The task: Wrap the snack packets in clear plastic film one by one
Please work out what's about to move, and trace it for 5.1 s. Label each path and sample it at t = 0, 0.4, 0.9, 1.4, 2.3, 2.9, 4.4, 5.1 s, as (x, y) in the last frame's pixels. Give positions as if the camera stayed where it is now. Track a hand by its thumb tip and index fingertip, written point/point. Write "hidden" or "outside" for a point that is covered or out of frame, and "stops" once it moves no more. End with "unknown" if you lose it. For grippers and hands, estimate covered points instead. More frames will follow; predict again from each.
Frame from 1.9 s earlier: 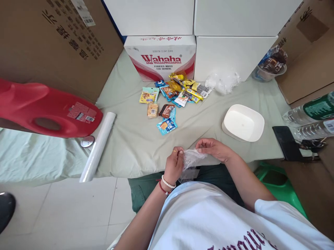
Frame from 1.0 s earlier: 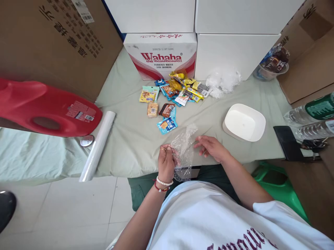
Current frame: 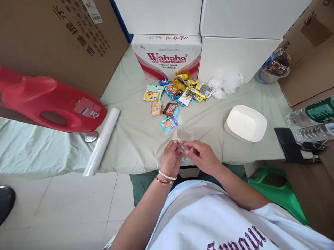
clear plastic film sheet: (183, 144) (187, 144) (189, 144) (193, 129) (192, 141) (194, 149) (192, 141) (198, 138)
left hand: (179, 139)/(179, 143) (177, 137)/(176, 142) (164, 139)/(159, 136) (178, 142)/(180, 126) (168, 150)/(173, 153) (166, 148)/(171, 151) (172, 150)/(167, 138) (174, 133)/(171, 135)
right hand: (187, 150)/(183, 144) (194, 137)/(194, 137) (209, 133)/(211, 135) (205, 139)/(206, 133) (210, 136)/(210, 133) (207, 147)/(203, 141) (211, 119)/(213, 115) (180, 162)/(174, 151)

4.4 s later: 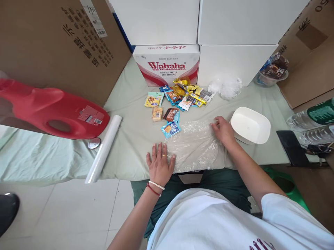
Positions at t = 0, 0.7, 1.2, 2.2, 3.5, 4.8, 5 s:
clear plastic film sheet: (193, 146) (199, 143) (198, 145) (197, 149) stops
brown snack packet: (171, 115) (171, 115) (171, 115) (171, 115) (168, 117) (188, 145) (193, 142)
left hand: (173, 156)/(168, 144) (175, 139)/(172, 141) (180, 137)/(173, 135) (179, 149)/(179, 138) (181, 150)/(180, 138) (180, 148)/(177, 136) (180, 148)/(177, 136)
right hand: (212, 124)/(214, 119) (181, 168)/(176, 157) (182, 167)/(177, 158) (196, 133)/(195, 136) (173, 119)/(163, 117) (193, 152)/(184, 137) (196, 147)/(192, 135)

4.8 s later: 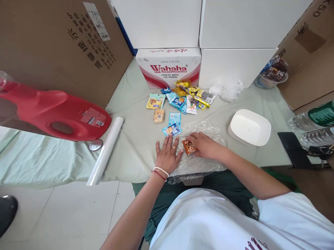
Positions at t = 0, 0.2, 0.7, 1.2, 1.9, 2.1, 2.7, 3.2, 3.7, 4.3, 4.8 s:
clear plastic film sheet: (199, 154) (199, 154) (199, 154) (199, 154) (199, 154) (199, 154) (193, 149) (194, 140) (194, 142) (196, 146) (197, 143)
brown snack packet: (189, 147) (194, 143) (195, 142) (194, 143) (190, 146) (192, 146) (193, 144) (193, 144) (193, 144) (191, 145) (192, 141)
left hand: (181, 150)/(178, 137) (181, 150)/(178, 138) (182, 150)/(179, 138) (181, 150)/(179, 138) (179, 149)/(178, 137) (173, 149)/(170, 136) (164, 167)/(176, 155) (169, 141)/(166, 142) (173, 141)/(165, 135) (171, 142)/(171, 144) (191, 151)/(195, 140)
right hand: (195, 153)/(186, 139) (198, 149)/(193, 137) (197, 144)/(191, 138) (194, 150)/(193, 139) (195, 151)/(187, 138) (200, 155)/(196, 144) (214, 153)/(208, 154) (212, 129)/(208, 128) (189, 129)/(187, 127) (190, 156)/(182, 152) (207, 142)/(206, 135)

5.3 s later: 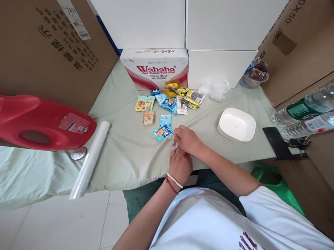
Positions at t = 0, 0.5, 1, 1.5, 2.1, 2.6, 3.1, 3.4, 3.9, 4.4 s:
clear plastic film sheet: (177, 144) (186, 139) (194, 141) (192, 137) (189, 138) (175, 135) (180, 130) (183, 127) (223, 119) (229, 97)
brown snack packet: (183, 141) (182, 140) (183, 140) (183, 137) (182, 138) (176, 136) (180, 130) (183, 127) (223, 119) (229, 97)
clear plastic film sheet: (219, 89) (219, 89) (219, 89) (219, 89) (219, 89) (219, 89) (219, 89) (219, 89) (219, 89) (207, 107)
left hand: (186, 157)/(189, 152) (180, 153)/(185, 143) (185, 145)/(186, 143) (185, 144)/(187, 142) (184, 144)/(187, 143) (185, 149)/(189, 145) (160, 155)/(163, 152) (160, 152)/(162, 150) stops
right hand: (178, 136)/(175, 138) (194, 131)/(194, 131) (205, 135)/(211, 124) (200, 138)/(203, 124) (199, 137)/(201, 142) (184, 136)/(181, 138) (169, 144)/(170, 136) (189, 130)/(186, 126) (228, 116)/(224, 114) unknown

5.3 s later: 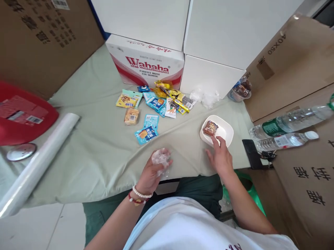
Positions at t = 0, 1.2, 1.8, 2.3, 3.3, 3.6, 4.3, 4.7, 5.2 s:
white plastic bowl: (217, 132) (223, 109) stops
clear plastic film sheet: (161, 160) (171, 157) (177, 167) (168, 166) (168, 159) (174, 159) (173, 159) (169, 159) (169, 160)
left hand: (168, 163)/(165, 151) (175, 163)/(167, 155) (171, 161)/(169, 157) (161, 156)/(160, 155) (150, 161)/(150, 154) (164, 155)/(162, 151) (144, 142)/(144, 146) (154, 144)/(154, 148) (172, 162)/(165, 155)
right hand: (207, 149)/(206, 142) (178, 154)/(178, 155) (185, 157)/(186, 158) (176, 162)/(178, 158) (186, 156)/(185, 156) (184, 159)/(185, 158) (197, 156)/(199, 157) (181, 157)/(180, 154) (174, 154)/(177, 155)

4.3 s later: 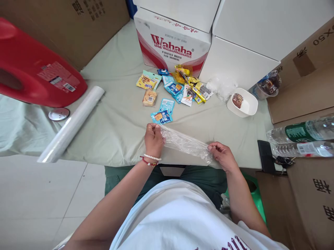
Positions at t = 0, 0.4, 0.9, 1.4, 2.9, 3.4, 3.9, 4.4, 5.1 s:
clear plastic film sheet: (185, 144) (182, 143) (182, 143) (184, 137) (186, 136) (182, 139) (184, 139) (188, 141) (191, 139)
left hand: (160, 123)/(158, 128) (169, 126)/(168, 131) (184, 147)/(177, 140) (174, 136)/(167, 136) (178, 138)/(170, 133) (167, 144)/(173, 135) (168, 144)/(175, 145) (174, 147)/(175, 133) (178, 151)/(175, 132)
right hand: (208, 146)/(209, 148) (193, 143)/(192, 141) (187, 139)/(189, 142) (200, 133)/(195, 138) (198, 137)/(198, 135) (190, 136)/(195, 129) (204, 136)/(204, 135) (207, 144)/(207, 139) (198, 119)/(201, 121)

